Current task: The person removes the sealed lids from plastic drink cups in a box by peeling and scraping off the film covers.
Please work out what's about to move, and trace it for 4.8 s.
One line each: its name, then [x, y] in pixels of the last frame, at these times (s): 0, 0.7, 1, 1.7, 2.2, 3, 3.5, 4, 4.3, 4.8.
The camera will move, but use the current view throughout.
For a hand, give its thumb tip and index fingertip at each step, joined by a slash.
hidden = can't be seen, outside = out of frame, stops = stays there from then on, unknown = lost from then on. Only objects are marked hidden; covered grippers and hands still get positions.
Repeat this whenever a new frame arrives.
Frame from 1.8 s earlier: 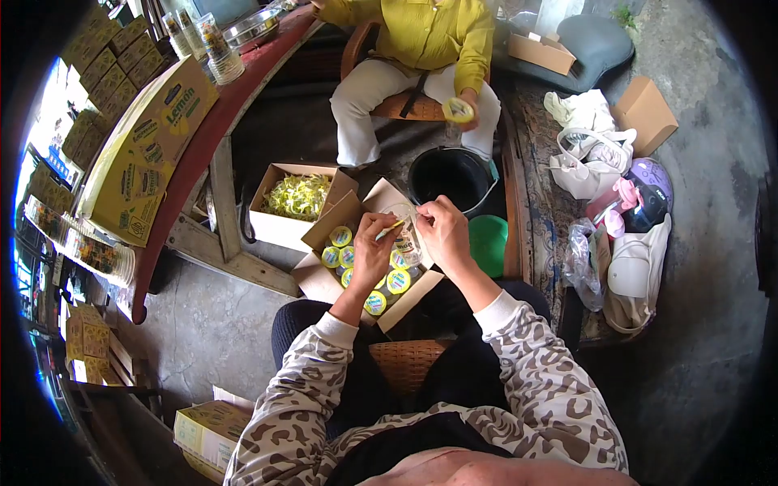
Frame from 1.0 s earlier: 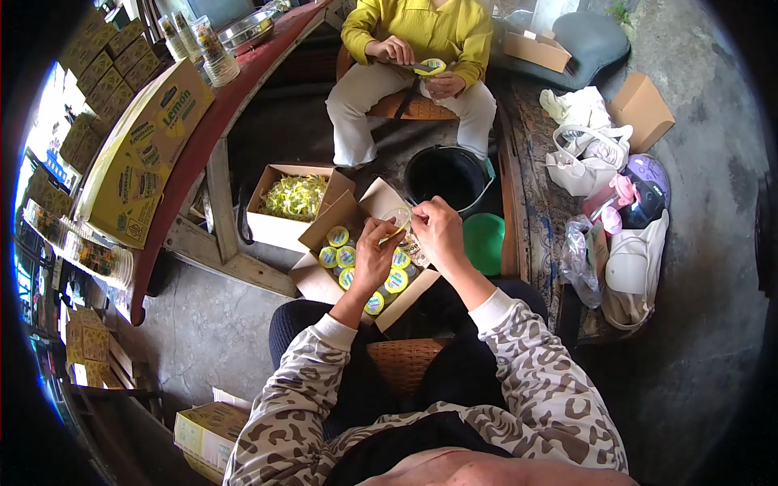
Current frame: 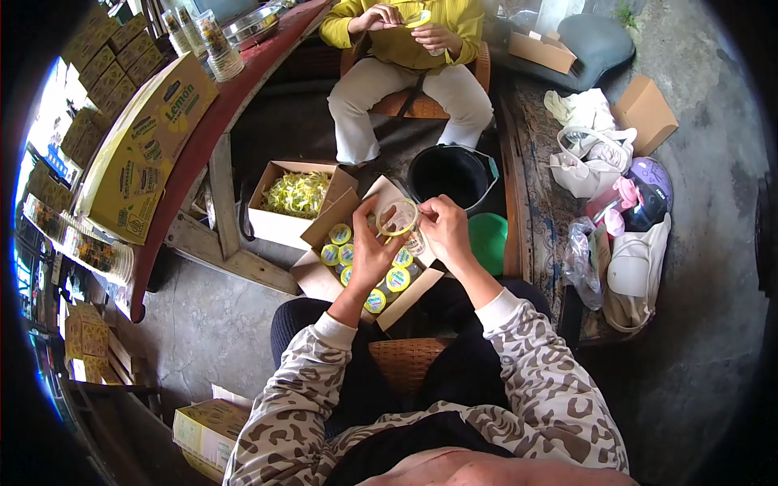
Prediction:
clear plastic cup with yellow rim: [399, 222] [390, 218] [392, 218] [391, 218] [395, 222] [385, 216] [379, 212] [380, 218] [382, 219] [378, 214]
left hand: [408, 232]/[383, 202] [403, 233]/[380, 201] [404, 234]/[383, 204] [403, 238]/[386, 202] [405, 242]/[387, 205] [401, 233]/[382, 202] [395, 231]/[374, 198] [388, 223]/[365, 199] [396, 229]/[373, 201] [396, 229]/[368, 196]

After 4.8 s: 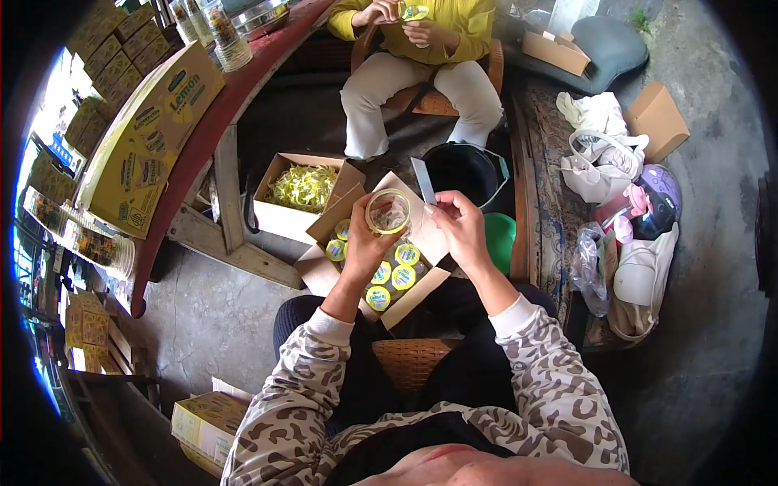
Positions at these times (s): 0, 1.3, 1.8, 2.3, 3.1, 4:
clear plastic cup with yellow rim: [388, 213] [411, 228] [424, 246] [415, 233] [323, 217] [33, 229]
left hand: [406, 229]/[378, 194] [417, 248]/[409, 208] [426, 270]/[426, 225] [422, 254]/[416, 214] [319, 215]/[313, 193] [46, 256]/[46, 226]

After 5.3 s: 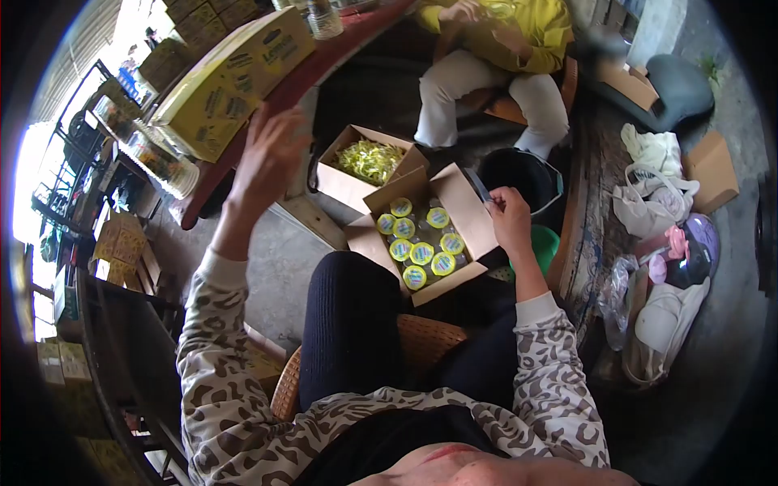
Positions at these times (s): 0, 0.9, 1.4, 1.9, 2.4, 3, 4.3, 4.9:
small metal knife: [480, 188] [482, 191] [477, 190] [477, 191] [487, 187] [489, 188] [448, 193] [451, 196]
lemon drink cup with yellow film lid: [442, 264] [442, 264] [442, 264] [445, 267] [435, 250] [414, 166] [435, 191] [444, 199]
left hand: [294, 147]/[303, 139] [432, 275]/[454, 259] [440, 275]/[453, 252] [441, 281]/[451, 251] [444, 263]/[448, 236] [405, 162]/[410, 135] [446, 209]/[438, 171] [457, 214]/[444, 184]
right hand: [489, 204]/[493, 197] [492, 206]/[495, 200] [487, 205]/[491, 199] [486, 206]/[489, 199] [493, 202]/[497, 197] [497, 201]/[502, 197] [468, 202]/[461, 190] [470, 204]/[459, 191]

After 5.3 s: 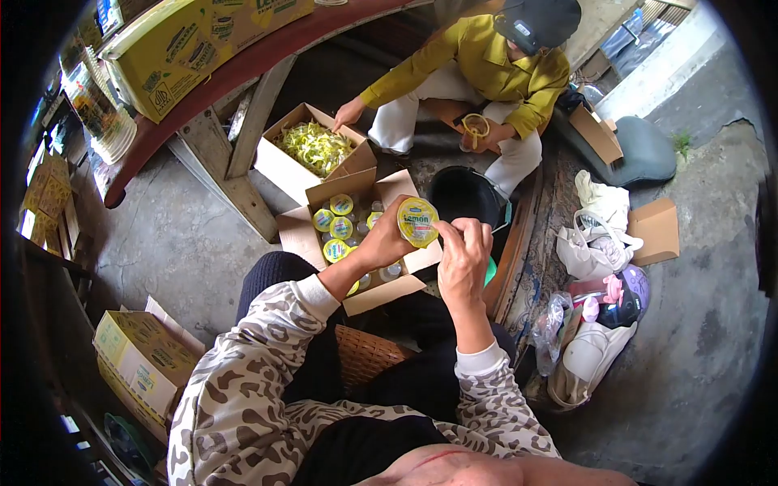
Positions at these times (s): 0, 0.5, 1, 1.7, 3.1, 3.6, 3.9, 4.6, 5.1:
small metal knife: [430, 226] [432, 224] [449, 225] [438, 236] [513, 206] [535, 211] [530, 212] stops
lemon drink cup with yellow film lid: [417, 224] [414, 219] [413, 223] [417, 238] [422, 223] [441, 212] [451, 215] [457, 207] [459, 203]
left hand: [428, 243]/[422, 208] [424, 240]/[419, 205] [418, 246]/[420, 207] [407, 266]/[426, 225] [424, 240]/[432, 210] [452, 221]/[445, 204] [455, 227]/[446, 202] [446, 219]/[452, 199] [458, 213]/[457, 200]
right hand: [445, 238]/[438, 223] [450, 236]/[444, 223] [470, 232]/[463, 223] [459, 243]/[446, 231] [527, 220]/[528, 214] [543, 223]/[544, 220] [537, 224]/[539, 220] [532, 224]/[533, 221] [532, 223]/[532, 221]

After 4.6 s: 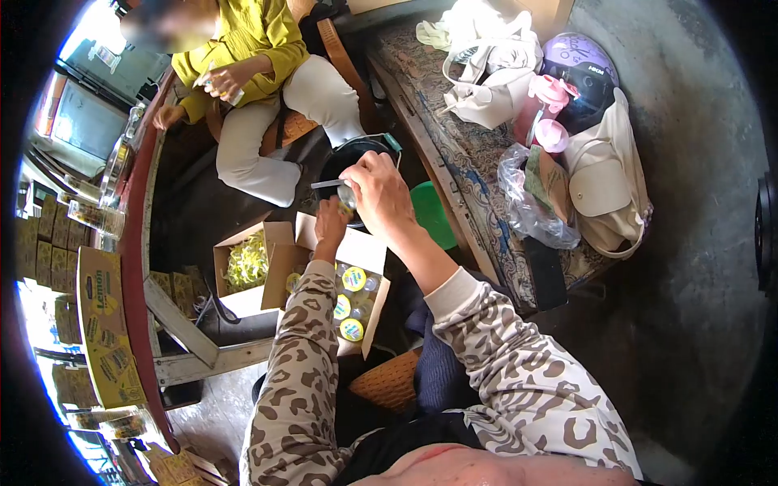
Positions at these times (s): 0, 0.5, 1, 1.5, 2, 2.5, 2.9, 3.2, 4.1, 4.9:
small metal knife: [329, 183] [329, 183] [327, 186] [326, 186] [328, 186] [313, 196] [311, 218] [375, 174] hidden hidden
lemon drink cup with yellow film lid: [346, 198] [341, 195] [338, 200] [339, 199] [349, 218] [267, 252] [232, 274] [209, 289] [199, 324] [253, 304]
left hand: [351, 215]/[335, 198] [349, 203]/[339, 194] [350, 212]/[336, 196] [349, 211]/[334, 196] [358, 226]/[339, 209] [276, 271]/[267, 258] [249, 288]/[231, 284] [225, 294]/[211, 291] [217, 326]/[184, 329] [255, 314]/[228, 305]
right hand: [351, 180]/[347, 178] [350, 179]/[348, 178] [346, 181]/[344, 180] [348, 182]/[344, 181] [348, 184]/[345, 181] [336, 192]/[330, 186] [330, 212]/[324, 206] [388, 171]/[386, 165] [498, 160]/[503, 158] [261, 306]/[257, 282]

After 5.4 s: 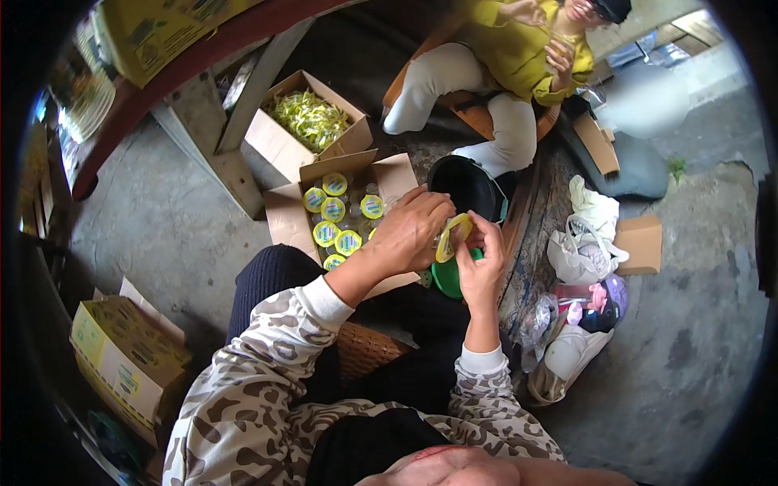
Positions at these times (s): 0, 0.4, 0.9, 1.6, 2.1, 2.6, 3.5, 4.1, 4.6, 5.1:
lemon drink cup with yellow film lid: [447, 238] [450, 250] [448, 261] [446, 237] [442, 248] [440, 251] [445, 240] [436, 247] [438, 250] [447, 246]
torn piece of lid film: hidden hidden hidden [492, 230] hidden hidden [474, 237] hidden hidden hidden
left hand: [439, 242]/[455, 215] [447, 261]/[468, 229] [442, 287]/[453, 253] [447, 261]/[454, 225] [445, 271]/[447, 235] [443, 273]/[448, 236] [445, 256]/[452, 218] [441, 262]/[450, 229] [441, 270]/[447, 242] [448, 261]/[451, 234]
right hand: [456, 236]/[469, 218] [461, 239]/[475, 242] [457, 249]/[466, 249] [496, 232]/[491, 231] [451, 245]/[460, 241] [446, 246]/[453, 240] [483, 231]/[469, 226] [435, 246]/[450, 243] [444, 243]/[449, 240] [459, 236]/[459, 239]

